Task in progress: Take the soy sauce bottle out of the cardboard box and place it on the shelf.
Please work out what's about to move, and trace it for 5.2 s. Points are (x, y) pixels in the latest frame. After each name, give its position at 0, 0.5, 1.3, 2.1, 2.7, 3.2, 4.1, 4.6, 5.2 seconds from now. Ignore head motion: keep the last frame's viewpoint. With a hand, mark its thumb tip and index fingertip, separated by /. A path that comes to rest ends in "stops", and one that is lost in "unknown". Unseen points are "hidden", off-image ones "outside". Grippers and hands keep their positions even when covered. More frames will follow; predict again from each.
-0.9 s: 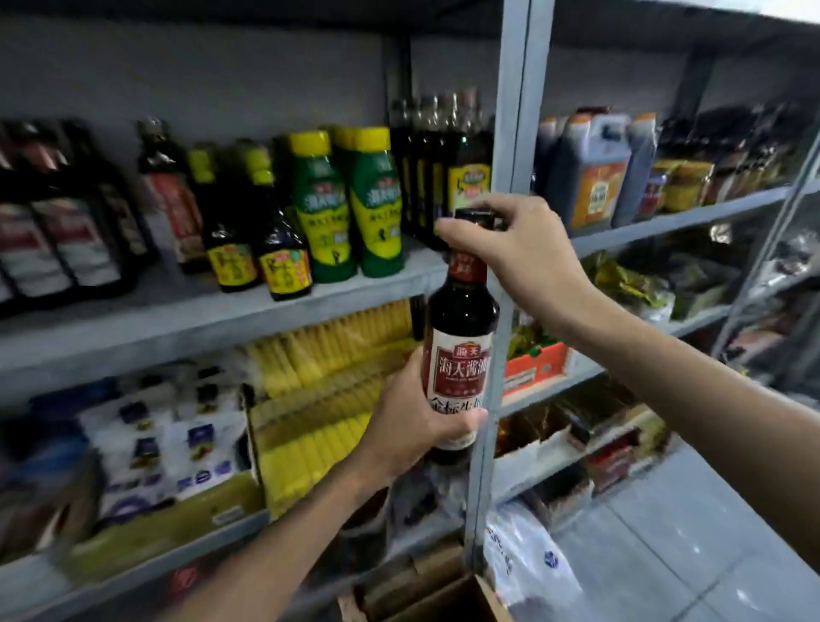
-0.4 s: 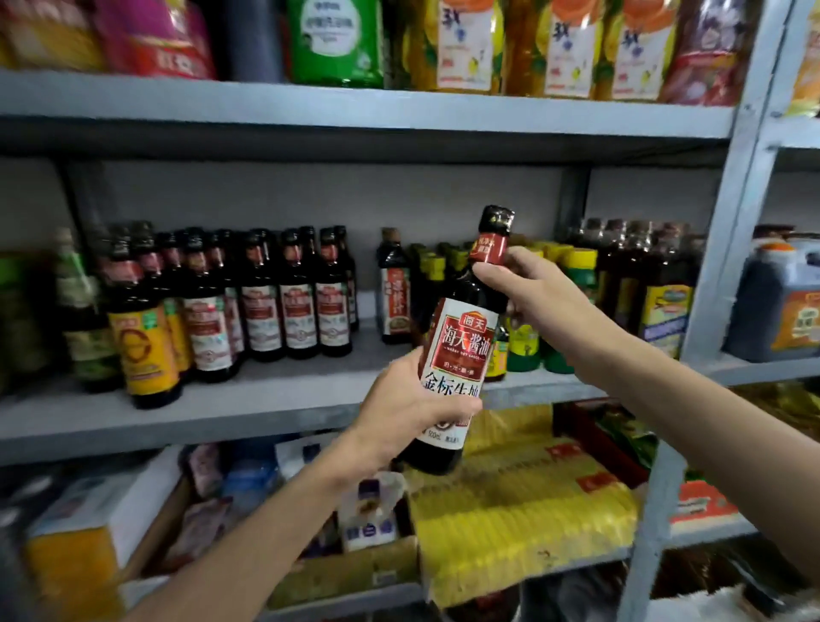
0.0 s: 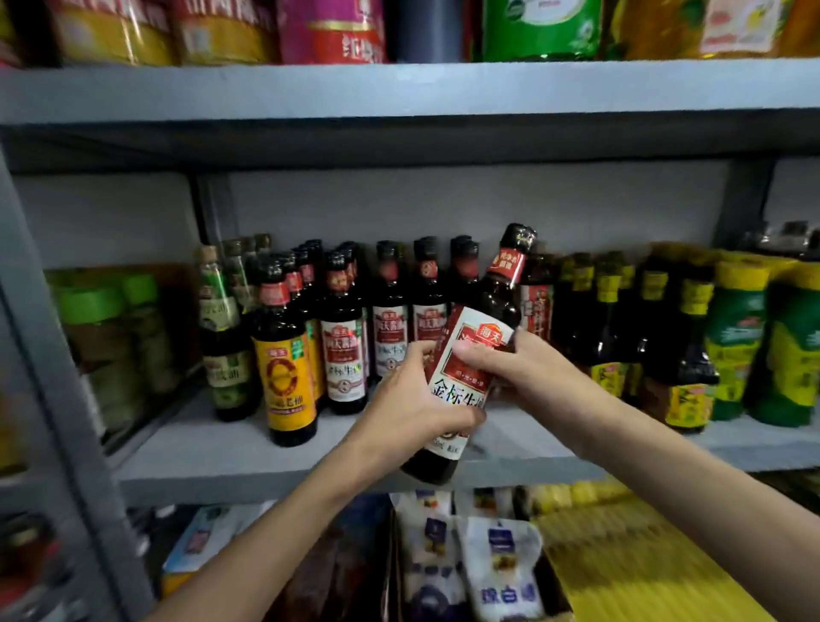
soy sauce bottle with red and white label: (468, 359) (413, 321) (386, 333) stops
left hand: (479, 420)/(451, 350) (419, 431)/(400, 383) (401, 452)/(396, 416) (399, 455)/(394, 421) (395, 456)/(391, 425) (279, 383)/(255, 358) (290, 390)/(275, 359) (318, 381)/(304, 360) (354, 365)/(359, 329)
right hand: (450, 352)/(442, 343) (398, 339)/(410, 308) (372, 346)/(385, 308) (371, 370)/(395, 340) (373, 375)/(401, 348) (300, 414)/(315, 382) (284, 411)/(303, 375) (361, 382)/(375, 372) (376, 379)/(401, 350)

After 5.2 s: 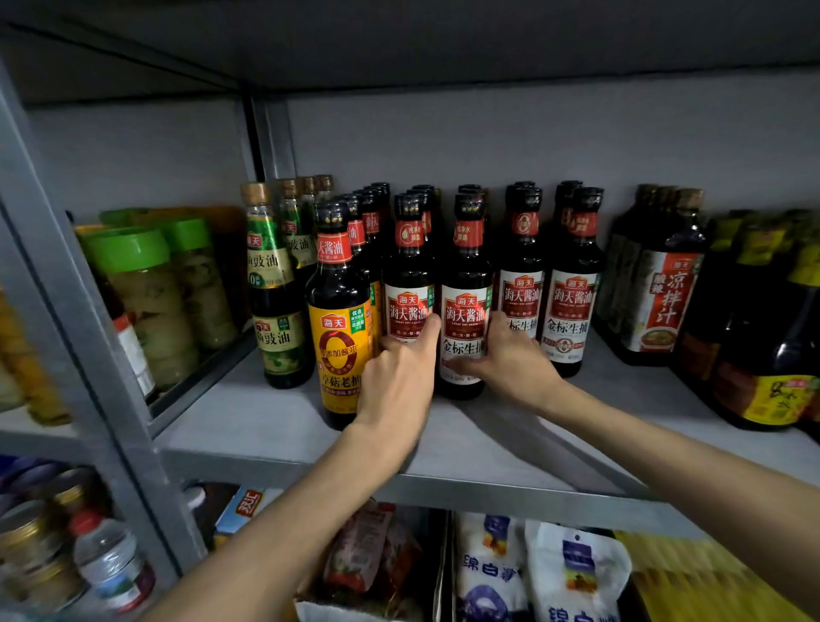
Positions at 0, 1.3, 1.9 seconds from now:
left hand: (422, 343)/(431, 298) (541, 359)/(550, 322) (537, 359)/(538, 330)
right hand: (448, 361)/(480, 327) (566, 348)/(589, 330) (556, 340)/(575, 318)

